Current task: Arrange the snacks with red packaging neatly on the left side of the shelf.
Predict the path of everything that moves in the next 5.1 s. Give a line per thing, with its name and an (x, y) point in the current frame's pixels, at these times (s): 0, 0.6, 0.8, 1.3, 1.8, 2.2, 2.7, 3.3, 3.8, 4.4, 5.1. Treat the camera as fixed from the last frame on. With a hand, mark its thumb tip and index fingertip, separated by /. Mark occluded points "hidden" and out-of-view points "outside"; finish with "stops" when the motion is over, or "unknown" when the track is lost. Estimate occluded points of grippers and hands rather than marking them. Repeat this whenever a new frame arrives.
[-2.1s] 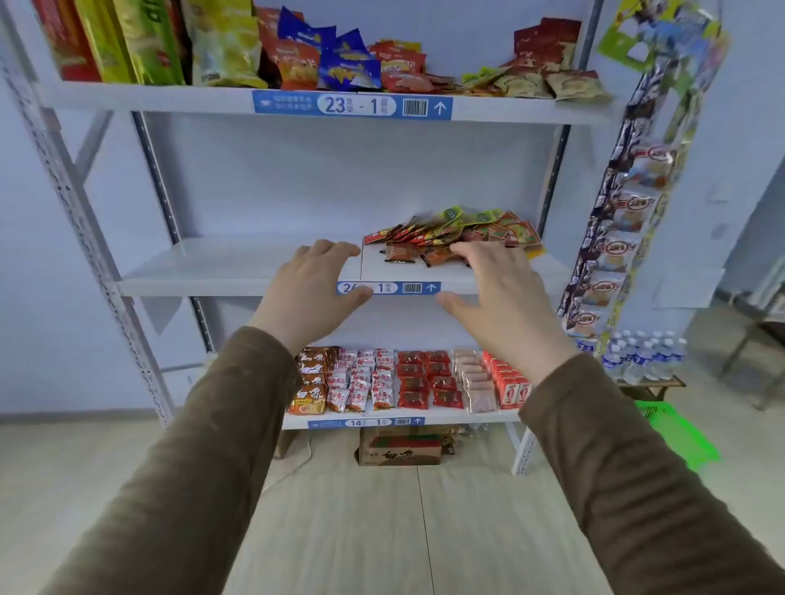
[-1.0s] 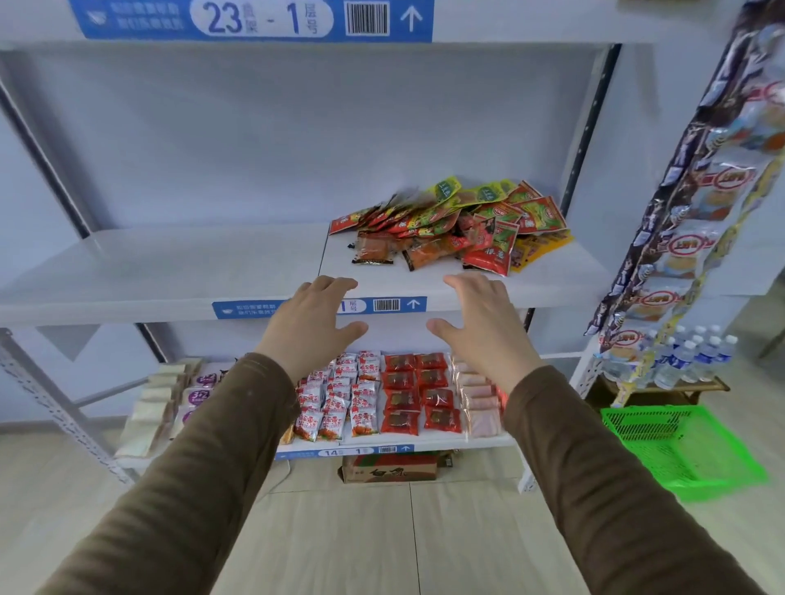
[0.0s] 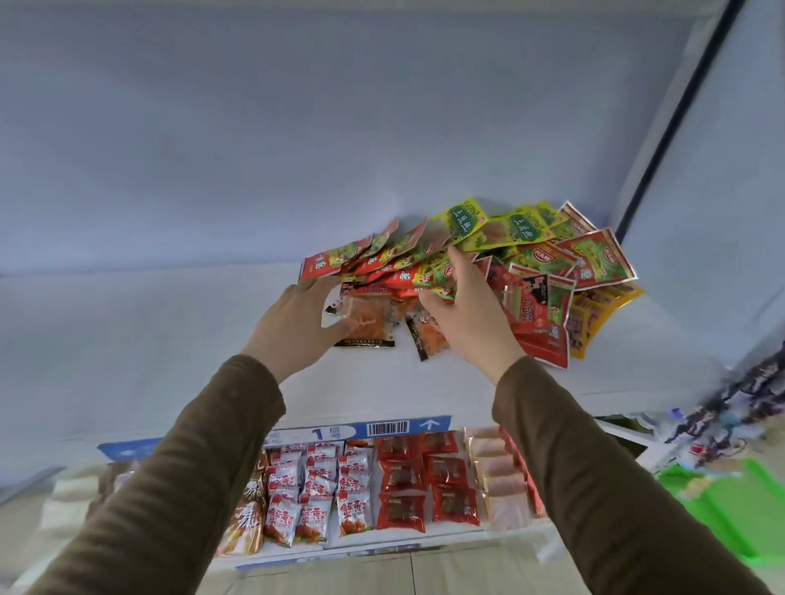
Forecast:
stack of red snack packets: (362, 254) (374, 251) (371, 254) (378, 251) (382, 245) (372, 245) (372, 247) (356, 269) (349, 268) (315, 260) (252, 270)
pair of red snack packets: (423, 277) (423, 277) (423, 277) (423, 277) (423, 277) (423, 277) (423, 277) (423, 277) (431, 263) (416, 237) (293, 277)
left hand: (352, 318)/(337, 275) (327, 253)/(330, 244) (324, 254)/(322, 244) (359, 252)/(346, 247) (366, 254)/(361, 239) (351, 243)/(342, 223) (369, 238)/(374, 233) (352, 265)/(357, 258) (345, 265)/(350, 257) (313, 257)/(313, 247) (258, 254)/(259, 254)
right hand: (420, 287)/(450, 241) (396, 250)/(460, 233) (389, 247)/(453, 239) (362, 238)/(404, 241) (355, 238)/(388, 242) (380, 220)/(378, 231) (378, 212)/(381, 210) (408, 292)/(412, 299) (406, 261)/(426, 278) (429, 224)/(432, 232) (302, 264)/(299, 270)

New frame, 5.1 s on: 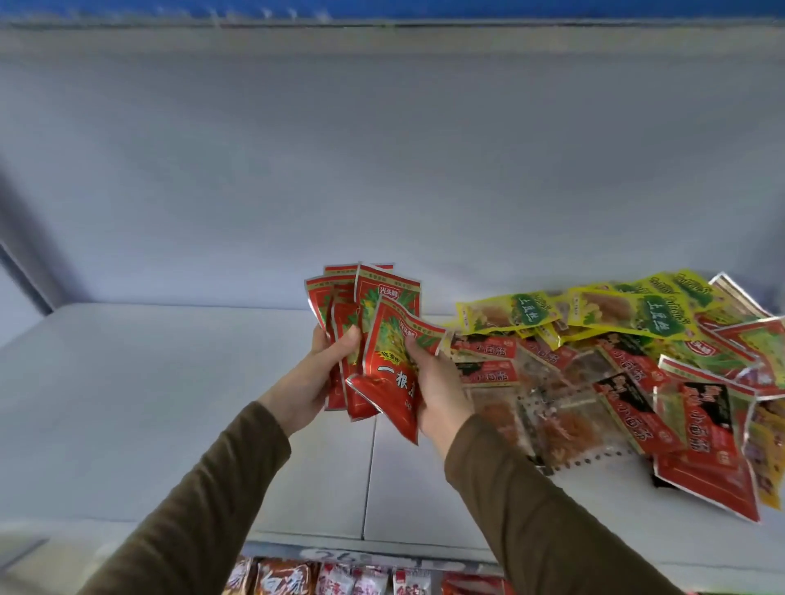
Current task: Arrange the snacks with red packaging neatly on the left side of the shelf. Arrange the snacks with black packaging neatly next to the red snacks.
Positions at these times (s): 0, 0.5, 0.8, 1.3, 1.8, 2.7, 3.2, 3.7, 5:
stack of red snack packets: (346, 337) (104, 358) (49, 350) (6, 329) outside outside outside outside hidden
pair of red snack packets: (392, 353) (117, 365) (58, 356) (12, 334) outside outside outside outside hidden
left hand: (365, 335)/(355, 321) (128, 361)/(139, 338) (61, 347)/(85, 338) (18, 319)/(32, 316) (15, 305)/(25, 307) (7, 312)/outside (8, 314)/outside (154, 346)/(162, 296) (486, 387)/(484, 337)
right hand: (401, 336)/(394, 340) (160, 341)/(183, 346) (94, 341)/(127, 345) (37, 317)/(64, 318) (26, 315)/(68, 312) outside/(66, 315) (25, 317)/(69, 293) (176, 353)/(204, 311) (525, 392)/(555, 350)

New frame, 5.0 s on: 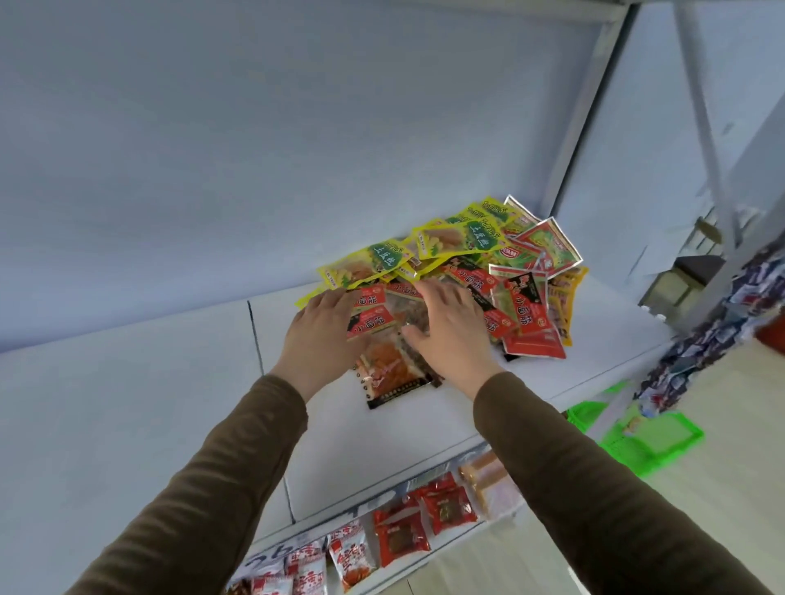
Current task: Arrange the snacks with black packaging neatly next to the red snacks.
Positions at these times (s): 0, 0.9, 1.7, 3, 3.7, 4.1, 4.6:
stack of black-edged clear snack packets: (384, 356) (384, 334) (392, 319) (416, 318) (413, 327) (415, 308) (373, 331)
pair of black-edged clear snack packets: (448, 331) (452, 325) (477, 272) (443, 301) (410, 312) (411, 306) (369, 324)
left hand: (372, 330)/(357, 287) (394, 331)/(333, 294) (378, 320)/(376, 317) (430, 302)/(398, 301) (405, 310)/(402, 317) (404, 295)/(398, 296) (380, 324)/(365, 323)
right hand: (405, 323)/(419, 279) (461, 299)/(467, 252) (486, 237)/(483, 233) (394, 260)/(387, 257) (434, 212)/(426, 212) (411, 287)/(406, 269) (427, 280)/(407, 270)

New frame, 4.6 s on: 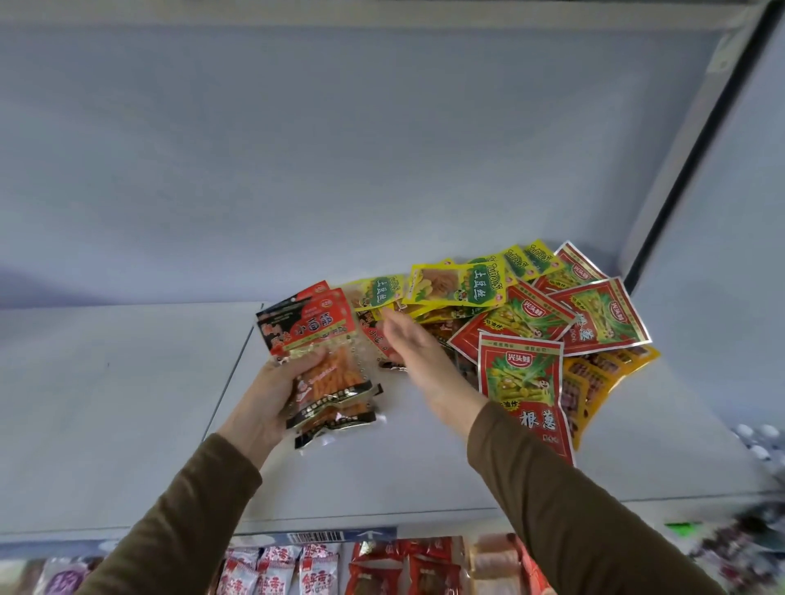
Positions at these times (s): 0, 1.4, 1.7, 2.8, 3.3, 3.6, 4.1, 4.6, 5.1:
stack of black-edged clear snack packets: (319, 362) (257, 390) (275, 381) (331, 377) (241, 372) (141, 362) (47, 351) (29, 352) (29, 352)
pair of black-edged clear snack packets: (321, 353) (253, 384) (273, 374) hidden hidden hidden hidden hidden hidden
black-edged clear snack packet: (386, 341) (349, 345) (381, 328) (324, 343) (205, 343) (78, 343) outside outside outside
left hand: (329, 357)/(330, 351) (256, 380)/(264, 375) (275, 371)/(285, 366) (319, 352)/(319, 342) (185, 347)/(198, 348) outside/(43, 349) outside outside outside
right hand: (383, 322)/(379, 306) (378, 314)/(379, 333) (392, 288)/(399, 304) (330, 329)/(365, 308) (185, 358)/(214, 350) (55, 349)/(81, 354) outside outside outside

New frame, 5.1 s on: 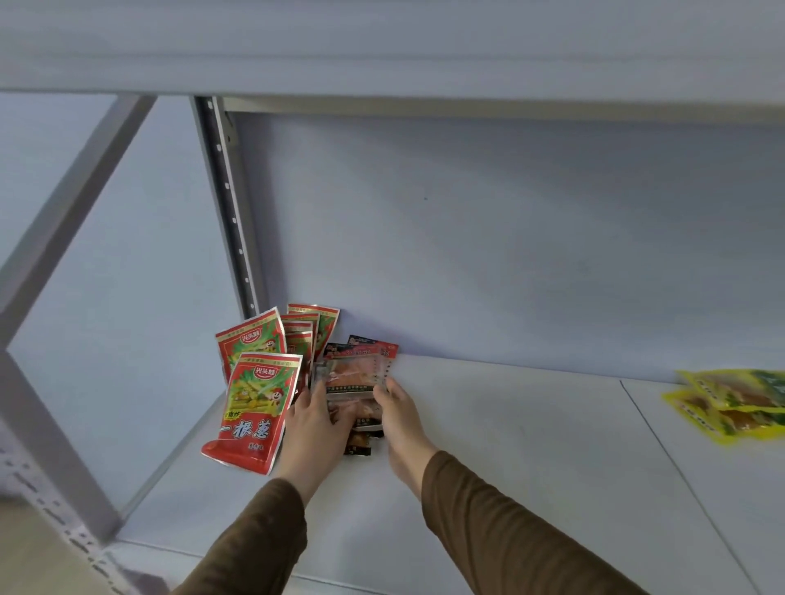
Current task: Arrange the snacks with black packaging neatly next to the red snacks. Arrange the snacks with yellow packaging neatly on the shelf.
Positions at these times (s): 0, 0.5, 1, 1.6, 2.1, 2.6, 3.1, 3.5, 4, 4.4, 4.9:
stack of black-edged clear snack packets: (353, 390) (354, 385) (346, 359) stops
stack of yellow snack packets: (730, 402) (730, 402) (730, 402) (730, 402) (730, 402) (730, 402) (736, 403) (724, 406) (757, 426) outside outside
left hand: (354, 400)/(329, 375) (374, 404)/(356, 368) (402, 406)/(385, 365) (619, 455)/(592, 400) outside/(781, 436) outside/(769, 389) (728, 405)/(702, 392) (737, 415)/(720, 400) (776, 407)/(712, 396) outside outside
right hand: (374, 385)/(379, 374) (394, 398)/(405, 379) (423, 403)/(427, 376) (662, 467)/(661, 418) outside outside outside/(784, 424) (752, 398)/(736, 407) outside outside outside

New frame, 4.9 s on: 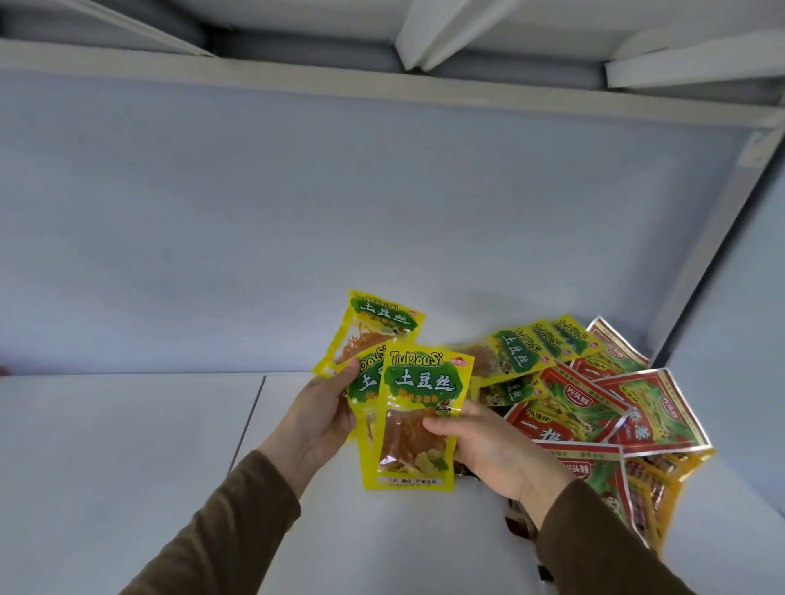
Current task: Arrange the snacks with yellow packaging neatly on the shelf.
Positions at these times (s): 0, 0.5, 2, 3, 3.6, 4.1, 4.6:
stack of yellow snack packets: (399, 399) (425, 373) (316, 425) (299, 435) (278, 443) (277, 436) (317, 432)
yellow snack packet: hidden hidden (406, 338) (293, 406) (271, 412) (273, 405) (311, 404)
yellow snack packet: hidden hidden (393, 400) (393, 400) (387, 401) (380, 380) (393, 381)
left hand: (361, 364)/(377, 357) (371, 389)/(391, 382) (319, 429)/(324, 413) (302, 423)/(312, 419) (278, 427)/(290, 419) (280, 422)/(290, 414) (318, 422)/(322, 406)
right hand: (421, 428)/(414, 404) (446, 385)/(439, 371) (418, 341)/(407, 335) (402, 373)/(398, 351) (373, 400)/(405, 382) (390, 385)/(396, 365) (391, 354)/(403, 335)

